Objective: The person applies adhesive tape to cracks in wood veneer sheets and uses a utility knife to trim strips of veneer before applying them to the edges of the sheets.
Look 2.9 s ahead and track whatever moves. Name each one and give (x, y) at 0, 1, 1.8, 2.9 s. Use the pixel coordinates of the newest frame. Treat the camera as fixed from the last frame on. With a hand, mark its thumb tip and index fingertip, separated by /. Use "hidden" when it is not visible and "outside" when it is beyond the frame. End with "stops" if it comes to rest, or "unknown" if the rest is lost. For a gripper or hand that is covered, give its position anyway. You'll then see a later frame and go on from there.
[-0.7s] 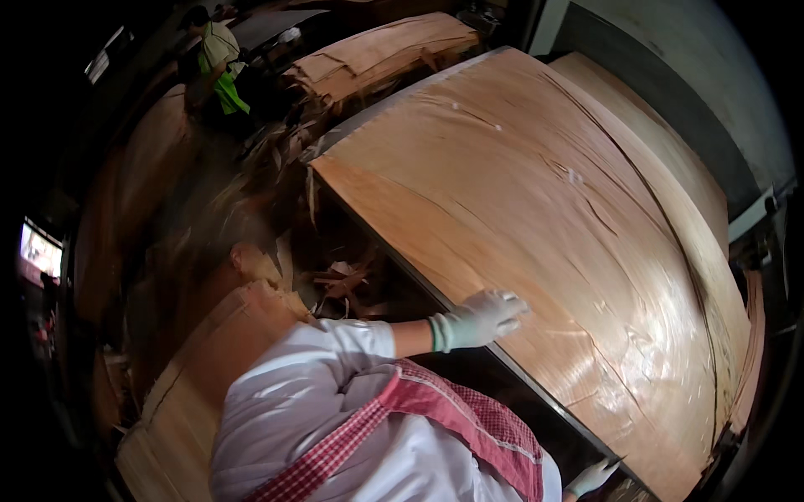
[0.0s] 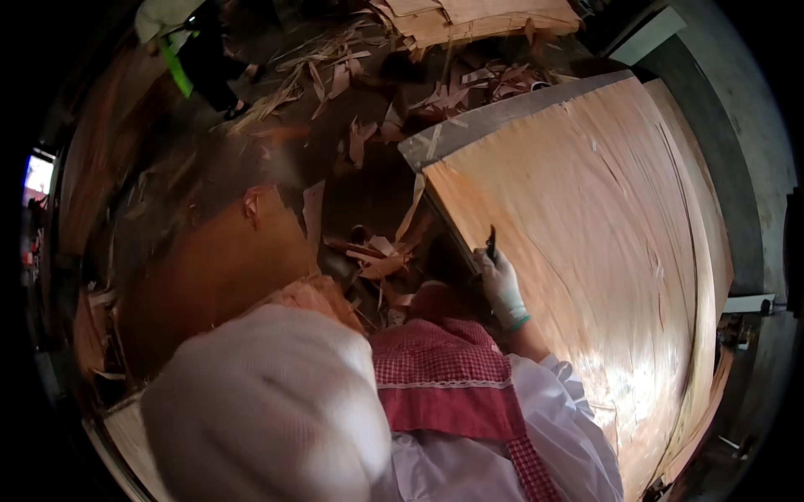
utility knife: (491, 245) (466, 149) (487, 108) (462, 51)
left hand: outside (464, 44)/(460, 51) (518, 115)/(520, 116) (470, 47)/(467, 54)
right hand: (485, 254)/(482, 253) (478, 135)/(471, 141) (489, 103)/(487, 107) (457, 49)/(465, 54)

